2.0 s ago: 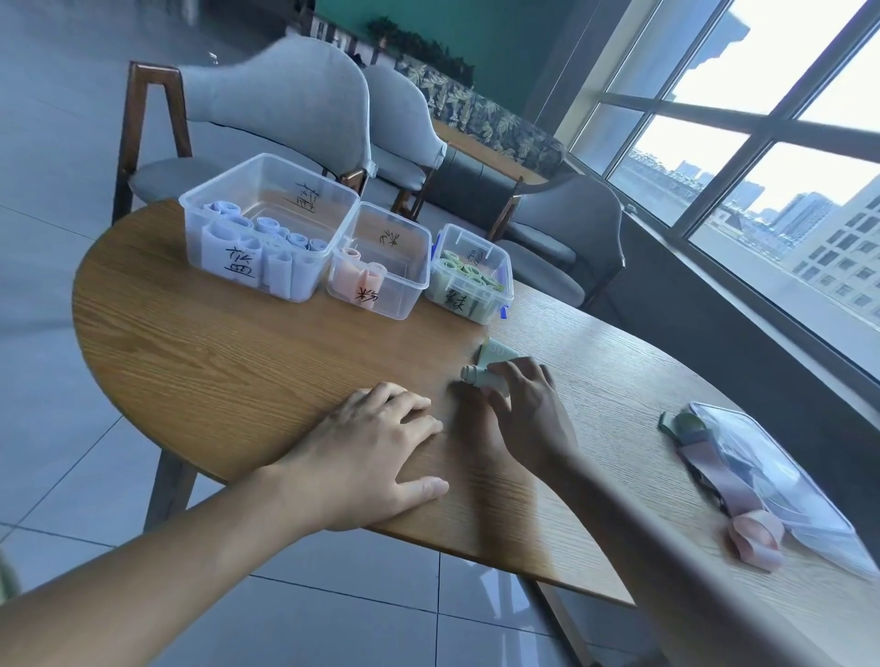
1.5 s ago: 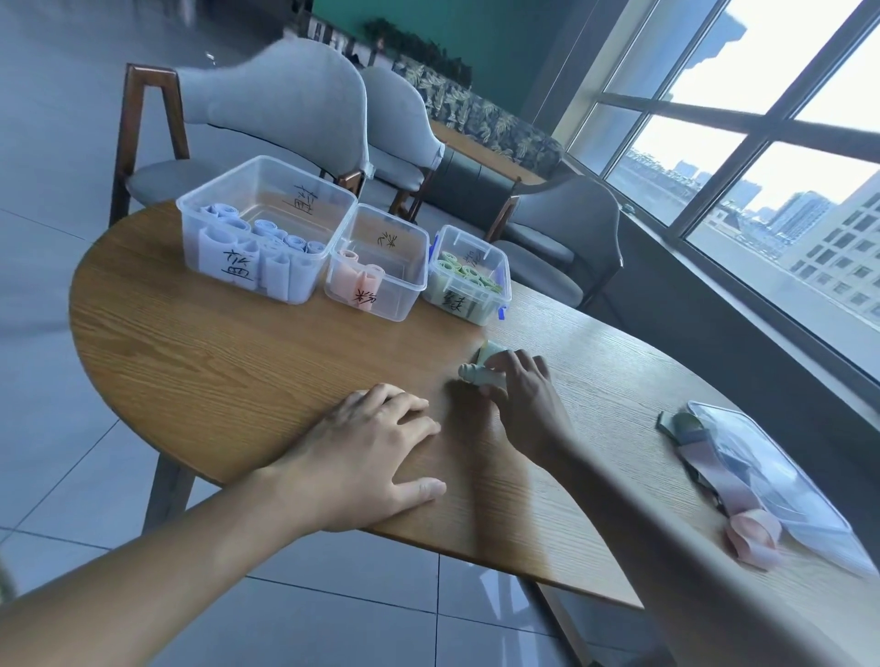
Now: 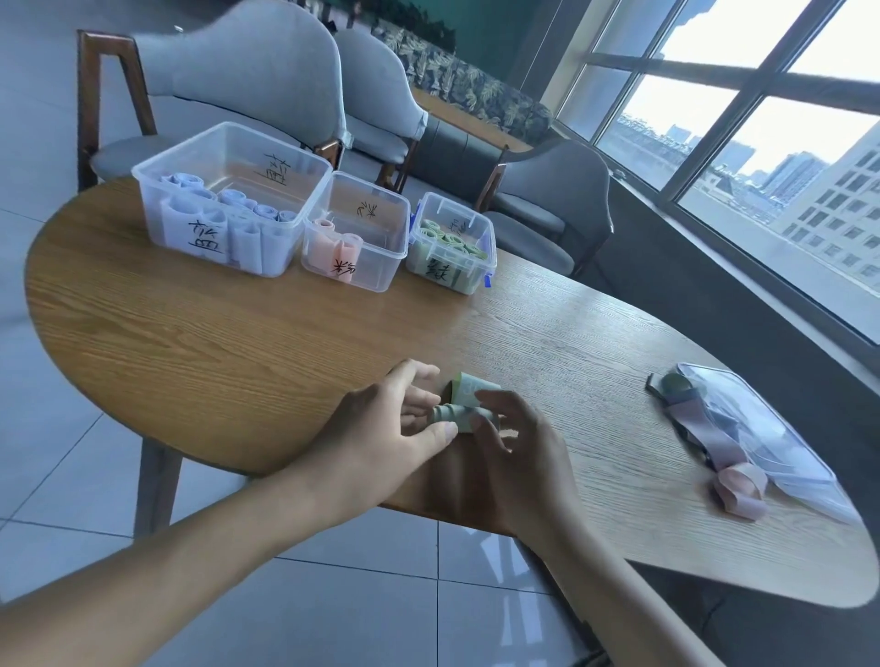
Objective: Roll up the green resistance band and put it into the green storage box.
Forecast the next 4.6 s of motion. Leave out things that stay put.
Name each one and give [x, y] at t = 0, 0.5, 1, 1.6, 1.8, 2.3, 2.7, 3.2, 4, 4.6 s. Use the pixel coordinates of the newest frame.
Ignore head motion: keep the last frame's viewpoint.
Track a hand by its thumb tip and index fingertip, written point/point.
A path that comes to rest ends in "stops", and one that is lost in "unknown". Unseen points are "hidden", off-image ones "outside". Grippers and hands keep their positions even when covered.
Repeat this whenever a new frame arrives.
green resistance band: [465, 407] [471, 408] [477, 410] [480, 410] [481, 412] [482, 413] [476, 409] [473, 396] [471, 373] [471, 363]
left hand: [455, 426]/[445, 371] [461, 443]/[441, 377] [475, 453]/[459, 385] [478, 448]/[459, 379] [481, 448]/[464, 377] [476, 441]/[466, 374] [448, 430]/[448, 367] [425, 426]/[412, 377] stops
right hand: [473, 414]/[469, 395] [484, 432]/[486, 402] [479, 447]/[485, 410] [486, 448]/[498, 407] [487, 454]/[500, 408] [493, 459]/[492, 421] [484, 448]/[484, 410] [485, 431]/[480, 397] [482, 394]/[473, 358] [484, 378]/[476, 348]

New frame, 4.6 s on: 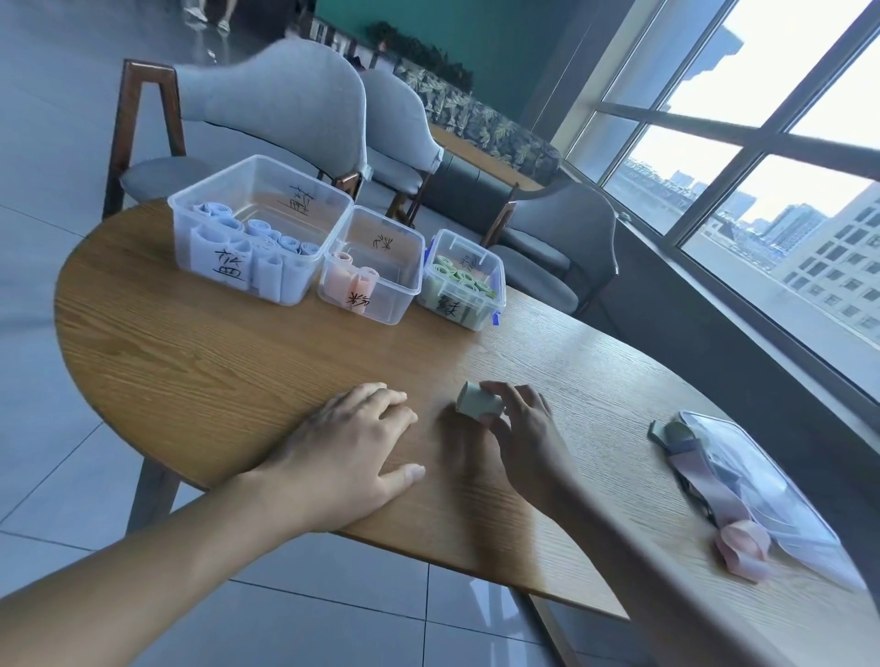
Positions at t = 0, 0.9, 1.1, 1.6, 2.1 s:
green resistance band: [477, 402] [436, 426] [432, 425] [441, 401] [498, 299]
left hand: [425, 465]/[420, 415] [432, 446]/[416, 420] [433, 443]/[410, 425] [447, 417]/[421, 404] [419, 399]/[409, 353]
right hand: [489, 417]/[482, 387] [446, 438]/[456, 400] [444, 431]/[452, 400] [461, 408]/[457, 392] [516, 309]/[512, 291]

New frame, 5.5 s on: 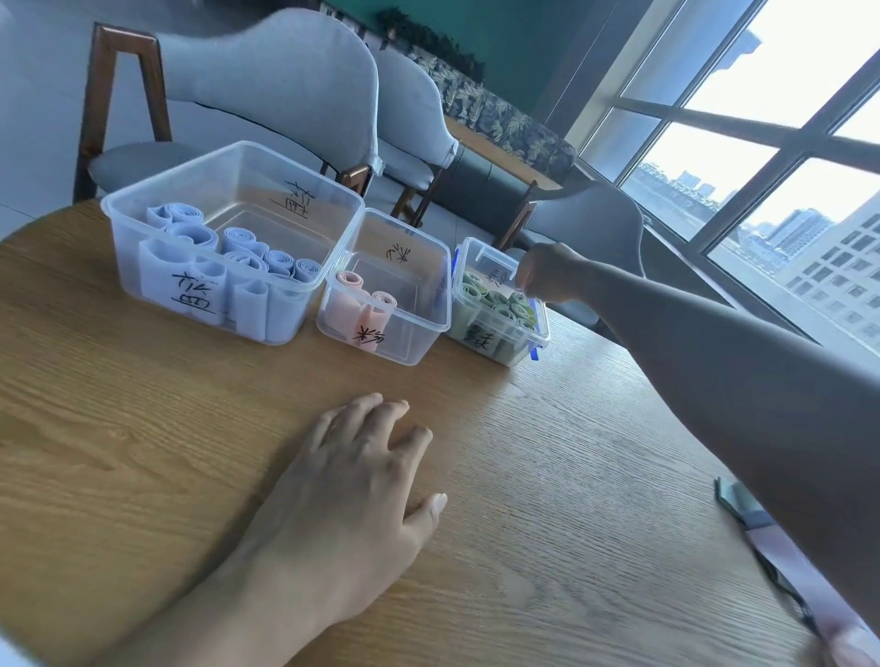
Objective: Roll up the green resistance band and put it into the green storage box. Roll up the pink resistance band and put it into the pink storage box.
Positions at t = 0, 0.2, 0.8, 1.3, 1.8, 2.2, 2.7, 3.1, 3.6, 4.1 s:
pink resistance band: [818, 598] [818, 598] [818, 598] [818, 598] [818, 598] [840, 644] [835, 614] [813, 565] outside outside

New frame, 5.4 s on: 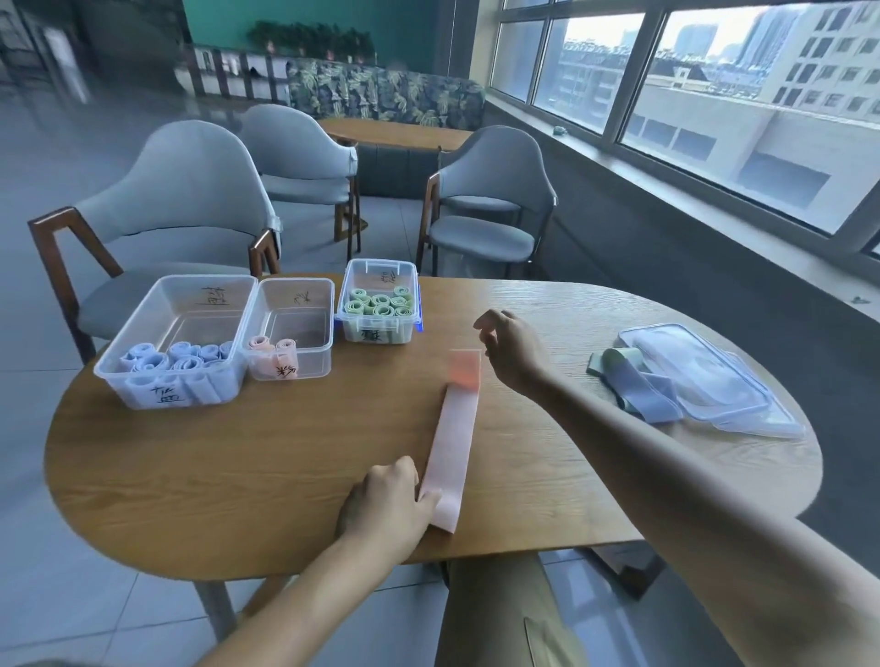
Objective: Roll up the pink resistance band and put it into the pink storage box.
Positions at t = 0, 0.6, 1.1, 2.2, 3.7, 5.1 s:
pink resistance band: [452, 440] [453, 444] [454, 445] [455, 442] [457, 435] [456, 421]
left hand: [436, 482]/[414, 485] [430, 500]/[419, 497] [438, 516]/[427, 515] [436, 516]/[436, 513] [439, 511]/[436, 506] [402, 496]/[400, 455]
right hand: [492, 333]/[480, 331] [483, 422]/[473, 413] [465, 530]/[466, 529] [461, 521]/[461, 521] [459, 503]/[462, 504] [460, 510]/[461, 482]

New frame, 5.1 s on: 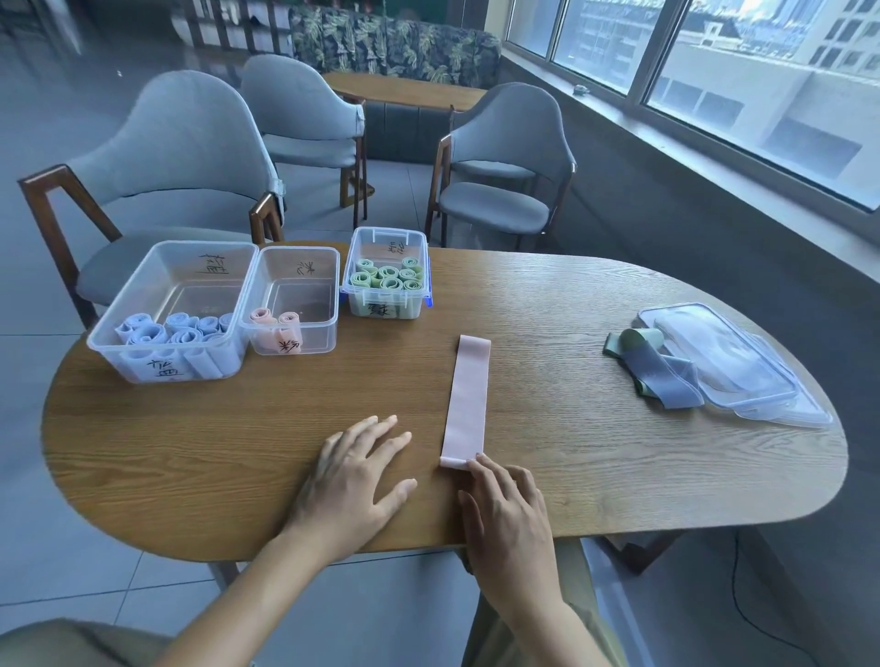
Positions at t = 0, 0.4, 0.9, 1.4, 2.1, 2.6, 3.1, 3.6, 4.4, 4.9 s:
pink resistance band: [467, 403] [468, 397] [468, 392] [469, 386] [469, 379] [470, 372] [463, 394] [455, 436] [453, 430] [453, 423]
right hand: [470, 497]/[472, 467] [461, 480]/[470, 449] [461, 468]/[461, 439] [463, 457]/[472, 425] [475, 433]/[474, 407] [479, 419]/[474, 408] [482, 440]/[469, 430] [494, 532]/[455, 478] [473, 482]/[460, 452] [459, 476]/[455, 450]

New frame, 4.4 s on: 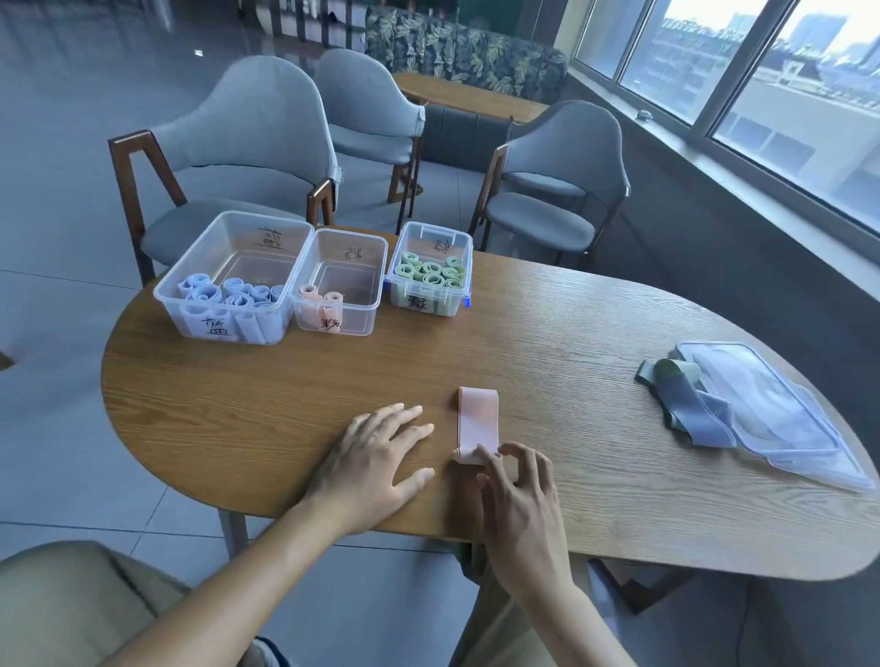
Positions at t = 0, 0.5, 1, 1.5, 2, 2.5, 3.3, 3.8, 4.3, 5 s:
pink resistance band: [477, 428] [478, 421] [477, 414] [478, 410] [480, 410] [477, 410] [466, 419] [468, 415] [470, 409] [472, 400]
left hand: [429, 468]/[429, 426] [429, 468]/[430, 426] [438, 455]/[438, 415] [450, 444]/[446, 400] [461, 440]/[456, 401] [465, 438]/[456, 401] [450, 450]/[450, 411] [445, 454]/[460, 417] [446, 449]/[470, 413] [449, 422]/[466, 389]
right hand: [490, 481]/[480, 450] [477, 473]/[476, 447] [471, 446]/[477, 421] [489, 428]/[494, 409] [487, 429]/[497, 409] [487, 434]/[498, 411] [477, 452]/[480, 426] [487, 459]/[464, 425] [483, 450]/[475, 416] [506, 446]/[499, 425]

